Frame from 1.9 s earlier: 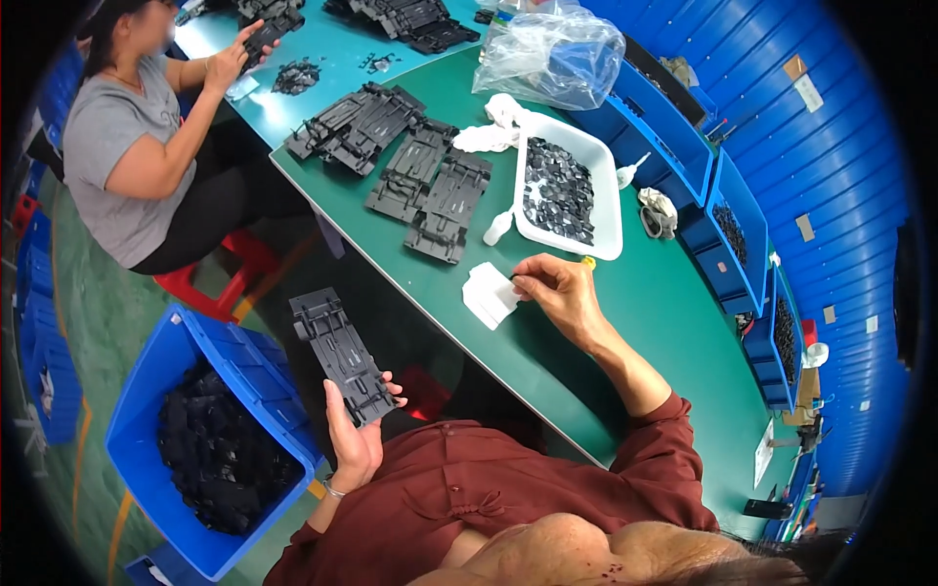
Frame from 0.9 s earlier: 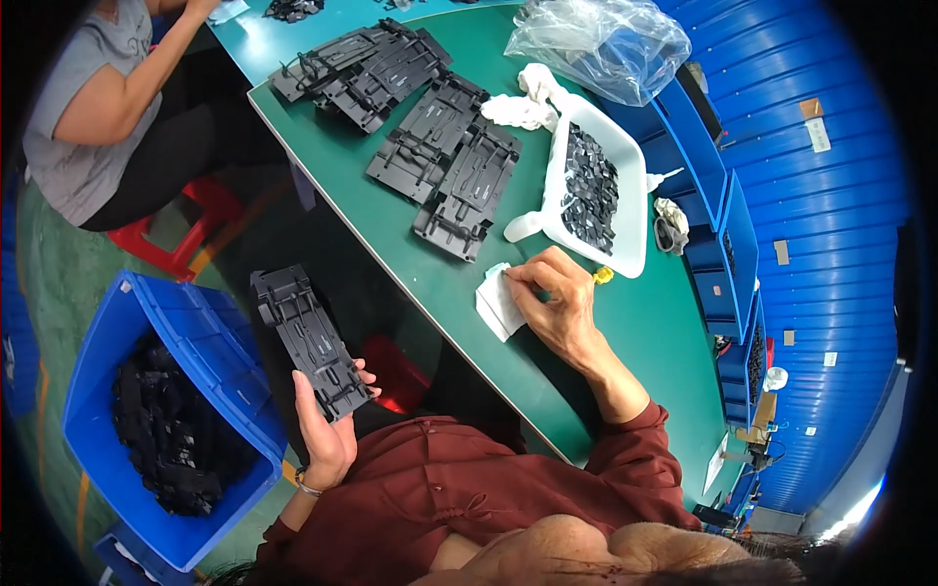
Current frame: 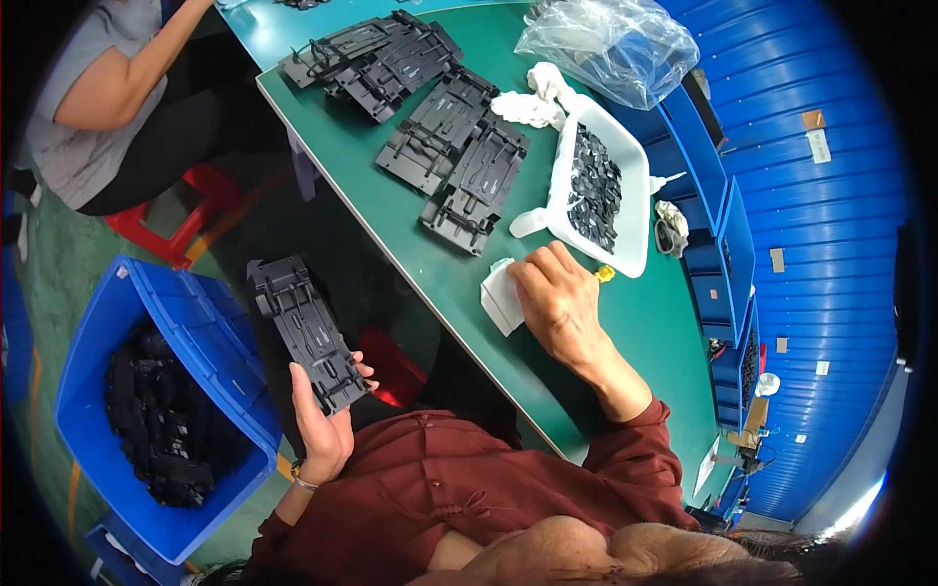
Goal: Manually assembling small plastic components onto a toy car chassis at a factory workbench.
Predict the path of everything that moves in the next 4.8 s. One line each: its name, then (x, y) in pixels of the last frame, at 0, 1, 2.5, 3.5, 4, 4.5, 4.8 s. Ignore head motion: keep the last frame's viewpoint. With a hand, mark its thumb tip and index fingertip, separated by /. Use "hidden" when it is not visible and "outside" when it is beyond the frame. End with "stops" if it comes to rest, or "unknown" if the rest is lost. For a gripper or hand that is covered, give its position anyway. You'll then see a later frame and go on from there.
black toy car chassis: (308, 334) (310, 336) (309, 338) (316, 342) (326, 342) (336, 344) (360, 353)
small black plastic part: hidden (509, 264) (508, 271) (534, 290) (541, 299) (522, 320) (489, 385)
left hand: (289, 365)/(336, 339) (291, 366)/(338, 342) (291, 368)/(338, 342) (294, 371)/(342, 348) (301, 370)/(351, 348) (301, 378)/(367, 346) (324, 385)/(396, 352)
right hand: (525, 285)/(523, 274) (518, 271)/(517, 264) (520, 278)/(517, 273) (547, 289)/(544, 291) (552, 301)/(550, 302) (535, 321)/(533, 328) (499, 388)/(493, 384)

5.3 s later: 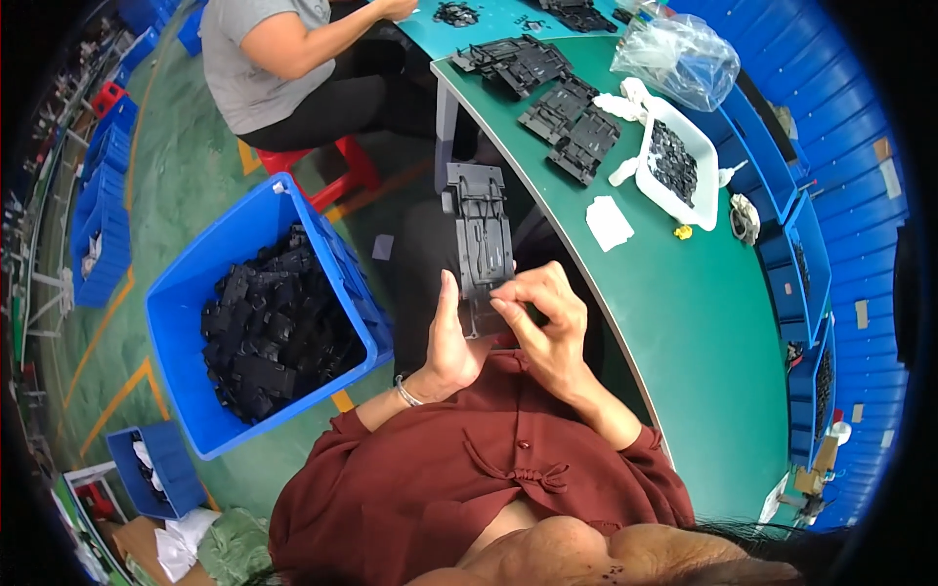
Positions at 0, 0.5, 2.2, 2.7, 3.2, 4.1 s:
black toy car chassis: (482, 249) (509, 243) (549, 233) stops
small black plastic part: (491, 296) (504, 300) (528, 306) (527, 304) (528, 304) hidden
left hand: (441, 269)/(505, 262) (469, 271)/(524, 273) (502, 268)/(562, 282) (507, 273)/(558, 275) (508, 283)/(549, 279) (514, 305)/(515, 277)
right hand: (498, 302)/(503, 293) (509, 309)/(516, 297) (540, 318)/(540, 307) (542, 313)/(541, 304) (538, 312)/(541, 304) (535, 302)/(537, 296)

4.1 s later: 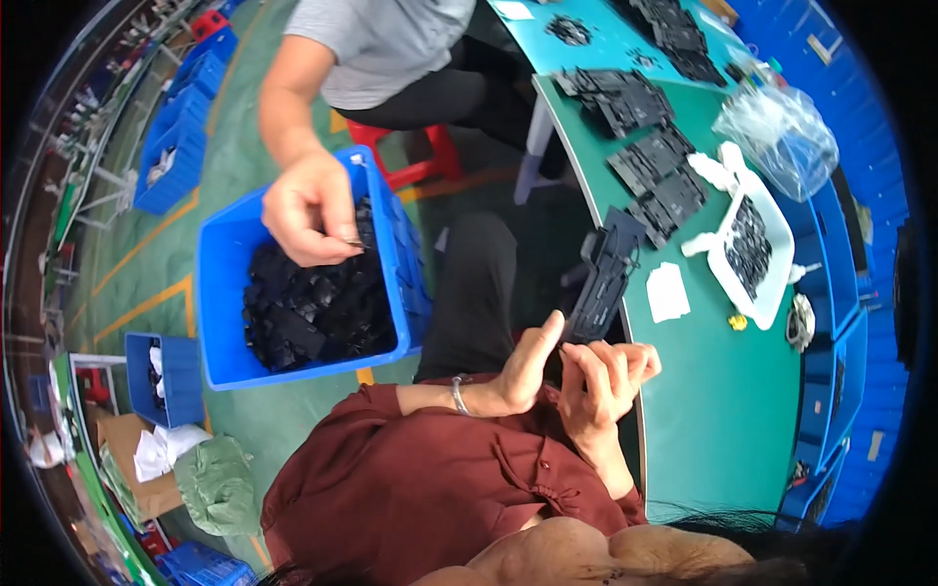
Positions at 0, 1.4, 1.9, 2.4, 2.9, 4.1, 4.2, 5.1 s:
black toy car chassis: (605, 283) (567, 279) stops
left hand: (548, 346)/(558, 319) (532, 302)/(543, 344) (528, 306)/(533, 349) (507, 296)/(555, 327) (507, 292)/(557, 322) (522, 307)/(537, 359) stops
right hand: (567, 354)/(571, 350) (548, 339)/(545, 329) (547, 342)/(545, 333) (541, 338)/(543, 324) (545, 335)/(549, 318) (543, 341)/(543, 333) stops

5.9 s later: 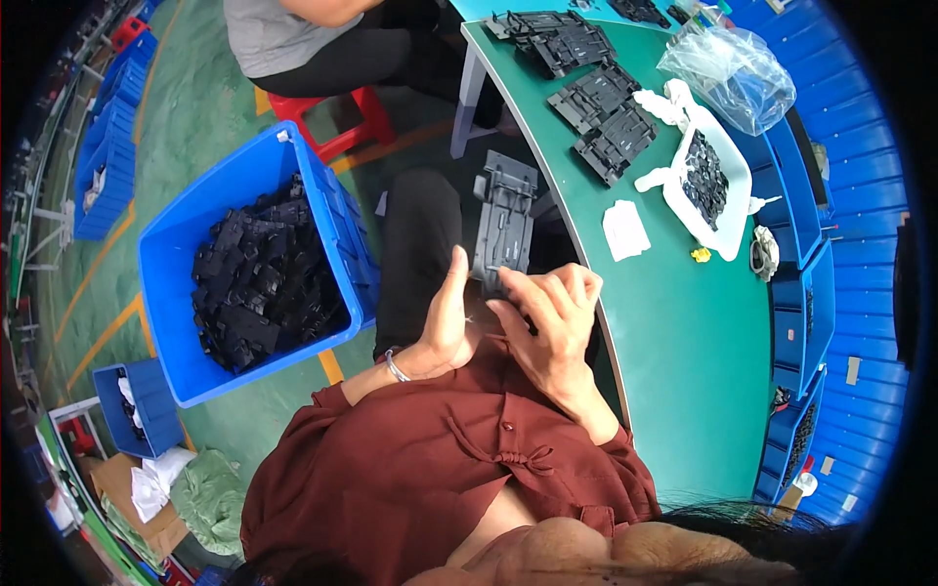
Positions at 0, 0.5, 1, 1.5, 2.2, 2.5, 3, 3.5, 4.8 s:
black toy car chassis: (503, 229) (479, 241) (489, 245) (503, 237) (507, 236) (505, 236) (480, 214) (459, 235) (413, 274)
left hand: (448, 249)/(505, 266) (439, 239)/(506, 247) (448, 246)/(512, 256) (456, 258)/(500, 271) (456, 265)/(505, 275) (454, 265)/(502, 287) (433, 253)/(503, 241) (462, 294)/(497, 229) (463, 281)/(425, 230)
right hand: (502, 305)/(508, 274) (538, 301)/(545, 283) (543, 290)/(547, 276) (496, 293)/(500, 279) (489, 300)/(496, 292) (485, 300)/(492, 293) (529, 299)/(541, 275) (509, 277)/(494, 260) (480, 241)/(464, 242)

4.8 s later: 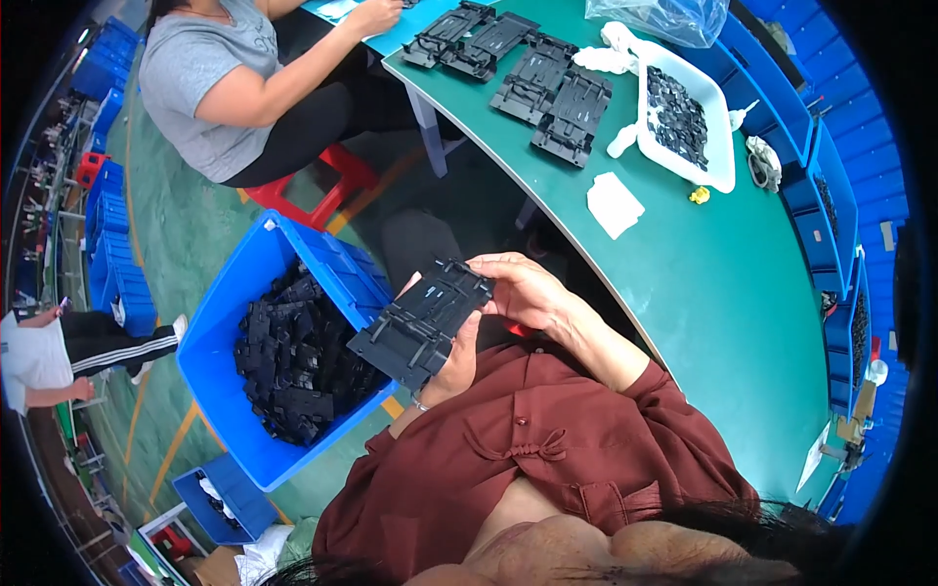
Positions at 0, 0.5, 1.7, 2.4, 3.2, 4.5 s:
black toy car chassis: (427, 319) (437, 320) (471, 299) (480, 308) (486, 315) (494, 316)
left hand: (474, 310)/(422, 277) (402, 290)/(456, 283) (455, 297)/(477, 272) (454, 310)/(484, 281) (448, 294)/(496, 285) (464, 298)/(509, 297)
right hand: (478, 265)/(464, 271) (476, 253)/(462, 260) (523, 244)/(504, 242) (518, 285)/(523, 264) (516, 277)/(513, 270) (520, 280)/(521, 273)

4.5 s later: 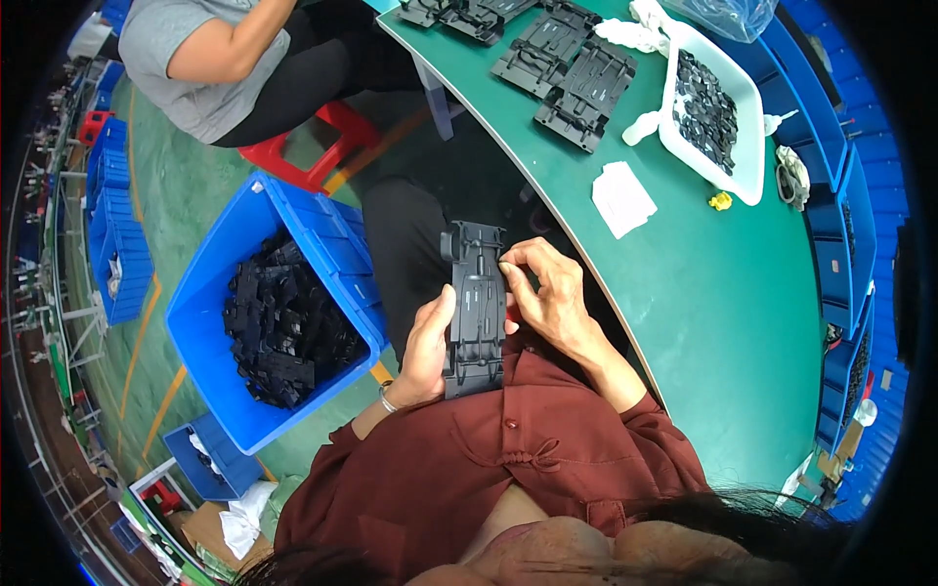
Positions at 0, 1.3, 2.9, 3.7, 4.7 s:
black toy car chassis: (476, 306) (458, 312) (475, 315) (471, 313) (484, 323)
right hand: (508, 269)/(510, 262) (502, 265)/(492, 267) (506, 278)/(507, 270) (504, 272)/(507, 268) (551, 264)/(549, 247)

